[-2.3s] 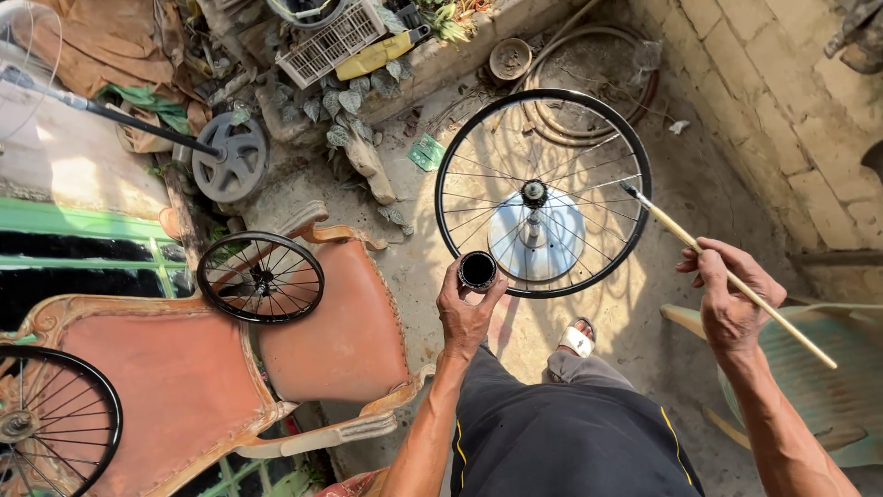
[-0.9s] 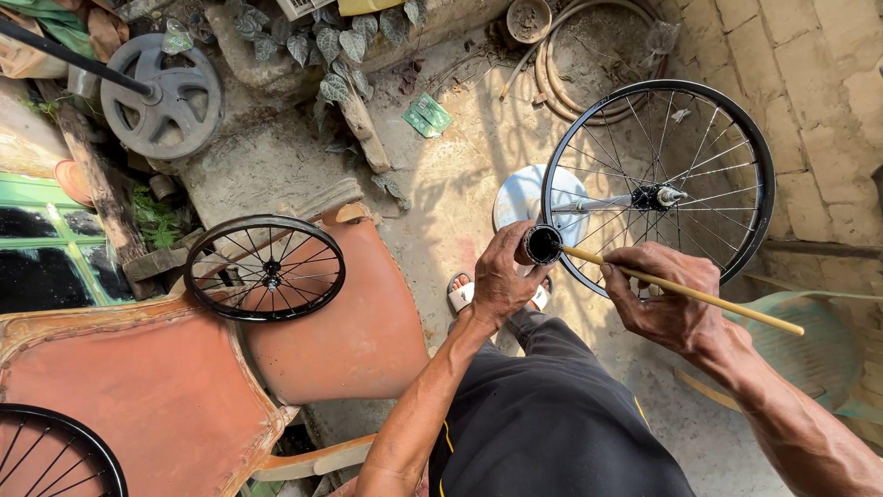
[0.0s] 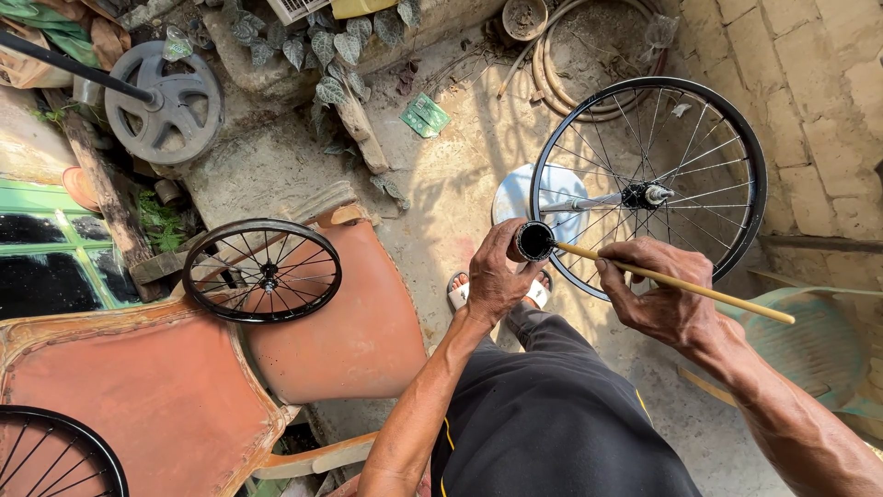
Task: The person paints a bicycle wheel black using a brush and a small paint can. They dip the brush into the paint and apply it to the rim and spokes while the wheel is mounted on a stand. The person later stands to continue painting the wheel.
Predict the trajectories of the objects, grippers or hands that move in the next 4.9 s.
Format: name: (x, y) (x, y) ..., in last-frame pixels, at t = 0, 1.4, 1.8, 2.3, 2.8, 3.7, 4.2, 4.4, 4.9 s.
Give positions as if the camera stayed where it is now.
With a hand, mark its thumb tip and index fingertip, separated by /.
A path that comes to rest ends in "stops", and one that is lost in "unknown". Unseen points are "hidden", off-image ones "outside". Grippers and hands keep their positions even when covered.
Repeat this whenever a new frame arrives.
small can of black paint: (534, 242) (480, 248) (479, 249) (481, 255) (481, 255) (489, 254) (490, 258) stops
long wooden paintbrush: (668, 280) (636, 198) (623, 208) (634, 195) (630, 204) (634, 218) (632, 220) (651, 194) (622, 230)
left hand: (548, 259)/(526, 222) (511, 260)/(479, 233) (512, 261)/(474, 234) (513, 269)/(477, 241) (513, 268)/(475, 241) (519, 269)/(483, 240) (522, 270)/(487, 244) stops
right hand: (598, 263)/(601, 253) (614, 186)/(614, 175) (603, 199)/(599, 189) (615, 184)/(614, 171) (610, 196)/(608, 185) (613, 209)/(611, 197) (611, 207)/(605, 200) (634, 185)/(629, 174) (605, 221)/(601, 212)

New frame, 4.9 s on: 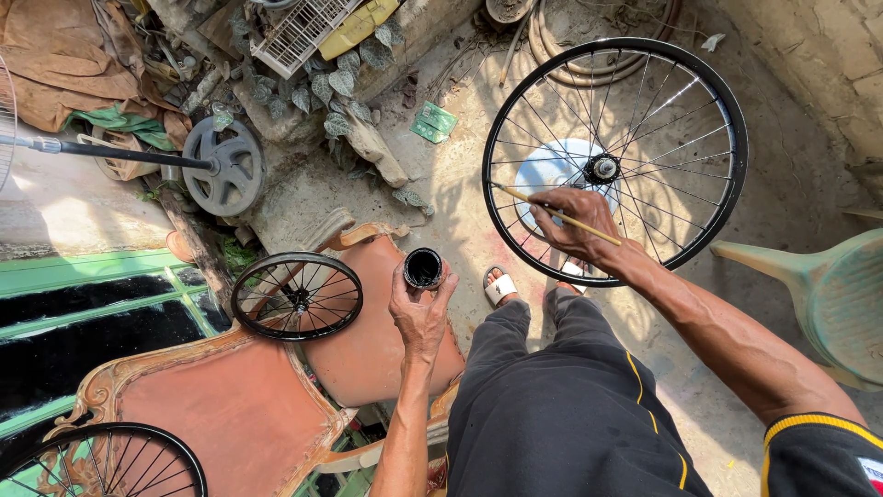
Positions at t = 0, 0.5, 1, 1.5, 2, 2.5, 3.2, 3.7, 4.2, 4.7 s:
small can of black paint: (424, 269) (422, 269) (424, 266) (427, 265) (428, 265) (434, 258) (428, 254) (429, 249) stops
long wooden paintbrush: (556, 214) (558, 184) (565, 210) (562, 233) (571, 243) (657, 286) (716, 141) (651, 126) (635, 104) (627, 112)
left hand: (453, 276)/(419, 255) (453, 278)/(420, 256) (454, 276)/(421, 253) (458, 275)/(427, 253) (458, 275)/(425, 251) (463, 269)/(433, 243) (458, 265)/(428, 239) (460, 260)/(430, 235) stops
right hand: (535, 209)/(531, 200) (534, 178)/(532, 164) (541, 205)/(537, 196) (541, 230)/(536, 222) (546, 242)/(541, 229) (622, 290)/(615, 279) (699, 114)/(700, 104) (630, 109)/(629, 99) (608, 83)/(608, 72) (604, 93)/(602, 82)

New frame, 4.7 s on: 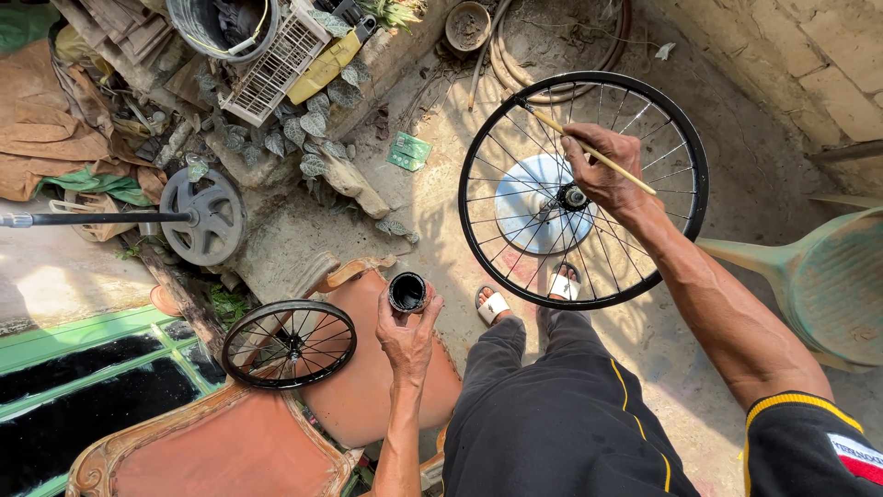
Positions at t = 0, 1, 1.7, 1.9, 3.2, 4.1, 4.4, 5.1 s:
long wooden paintbrush: (586, 148) (587, 145) (559, 155) (566, 147) (581, 142) (518, 273) (550, 298) (605, 321)
right hand: (562, 132)/(559, 122) (558, 126)/(555, 120) (528, 141)/(524, 132) (535, 128)/(533, 122) (553, 120)/(550, 113) (498, 271)/(493, 252) (529, 294)/(526, 277) (573, 308)/(573, 291)

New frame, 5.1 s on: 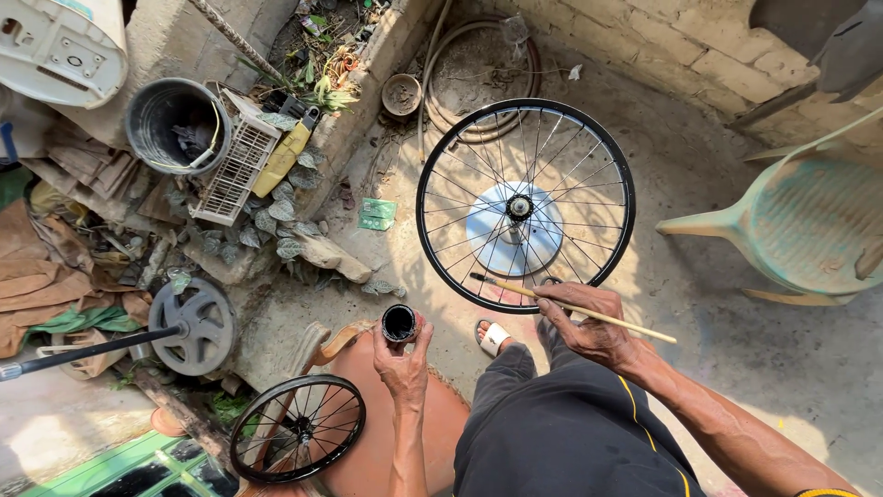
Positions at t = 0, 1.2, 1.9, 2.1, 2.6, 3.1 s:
small can of black paint: (399, 324) (462, 314) (484, 318) (482, 317) (476, 320) (446, 305)
long wooden paintbrush: (573, 308) (618, 358) (581, 378) (585, 380) (583, 387) (662, 311)
left hand: (428, 326)/(398, 312) (481, 326)/(449, 296) (496, 330)/(470, 302) (495, 330)/(468, 301) (489, 333)/(463, 302) (471, 315)/(436, 289)
right hand: (542, 304)/(537, 289) (562, 336)/(559, 325) (528, 352)/(520, 346) (530, 353)/(522, 347) (528, 360)/(520, 353) (620, 289)/(616, 279)

